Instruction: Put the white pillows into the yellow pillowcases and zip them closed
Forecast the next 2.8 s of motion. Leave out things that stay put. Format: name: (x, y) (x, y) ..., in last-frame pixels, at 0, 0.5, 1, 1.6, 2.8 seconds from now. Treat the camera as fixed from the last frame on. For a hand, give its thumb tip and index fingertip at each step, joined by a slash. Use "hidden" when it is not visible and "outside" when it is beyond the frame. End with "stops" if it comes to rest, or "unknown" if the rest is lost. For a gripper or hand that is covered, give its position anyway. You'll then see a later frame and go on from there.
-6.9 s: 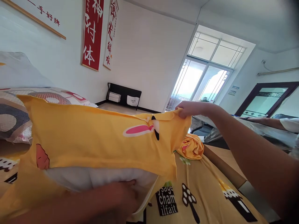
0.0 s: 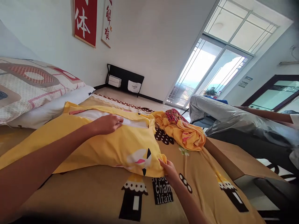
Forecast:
white pillow: (100, 116) (115, 121) (115, 117) (113, 121) (116, 124)
left hand: (122, 126)/(118, 129) (116, 124)/(108, 128) (111, 119)/(104, 123) (103, 121)/(97, 124) (102, 120)/(95, 126)
right hand: (158, 159)/(156, 162) (166, 170)/(165, 171) (156, 149)/(154, 150) unknown

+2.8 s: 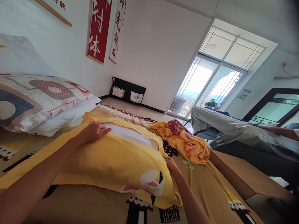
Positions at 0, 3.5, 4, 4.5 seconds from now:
yellow rabbit-print pillowcase: (107, 161) hidden (116, 169) (113, 156)
white pillow: (121, 133) hidden (122, 136) (120, 142)

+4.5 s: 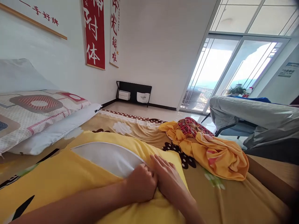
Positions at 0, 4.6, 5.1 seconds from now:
yellow rabbit-print pillowcase: (96, 180) (106, 185) (111, 185)
right hand: (161, 173)/(150, 156) (187, 167)/(175, 156) (178, 167)/(171, 156)

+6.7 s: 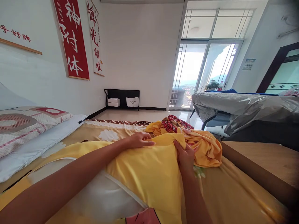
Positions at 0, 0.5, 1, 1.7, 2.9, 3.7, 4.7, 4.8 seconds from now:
yellow rabbit-print pillowcase: (121, 177) (121, 175) (123, 177) (124, 174) (124, 178) (122, 178) (128, 176) (128, 174)
white pillow: (98, 196) (100, 198) (102, 202) (104, 198) (103, 207) (101, 205) (102, 202) (100, 199)
left hand: (153, 143)/(149, 144) (148, 140)/(145, 142) (145, 152)/(148, 149) (146, 151)/(146, 148) (161, 155)/(158, 149) (154, 149)/(155, 146) (140, 150)/(141, 148) (136, 145)/(139, 145)

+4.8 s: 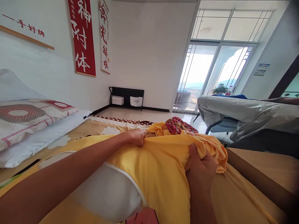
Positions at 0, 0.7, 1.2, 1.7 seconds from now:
yellow rabbit-print pillowcase: (131, 171) (121, 165) (103, 143) (92, 170)
white pillow: (103, 193) (99, 185) (76, 165) (94, 158)
left hand: (140, 144)/(142, 144) (145, 139)/(144, 127) (135, 109)/(127, 114) (125, 115)/(124, 114)
right hand: (191, 144)/(188, 144) (175, 144)/(175, 146) (156, 150)/(149, 149) (151, 151)/(152, 158)

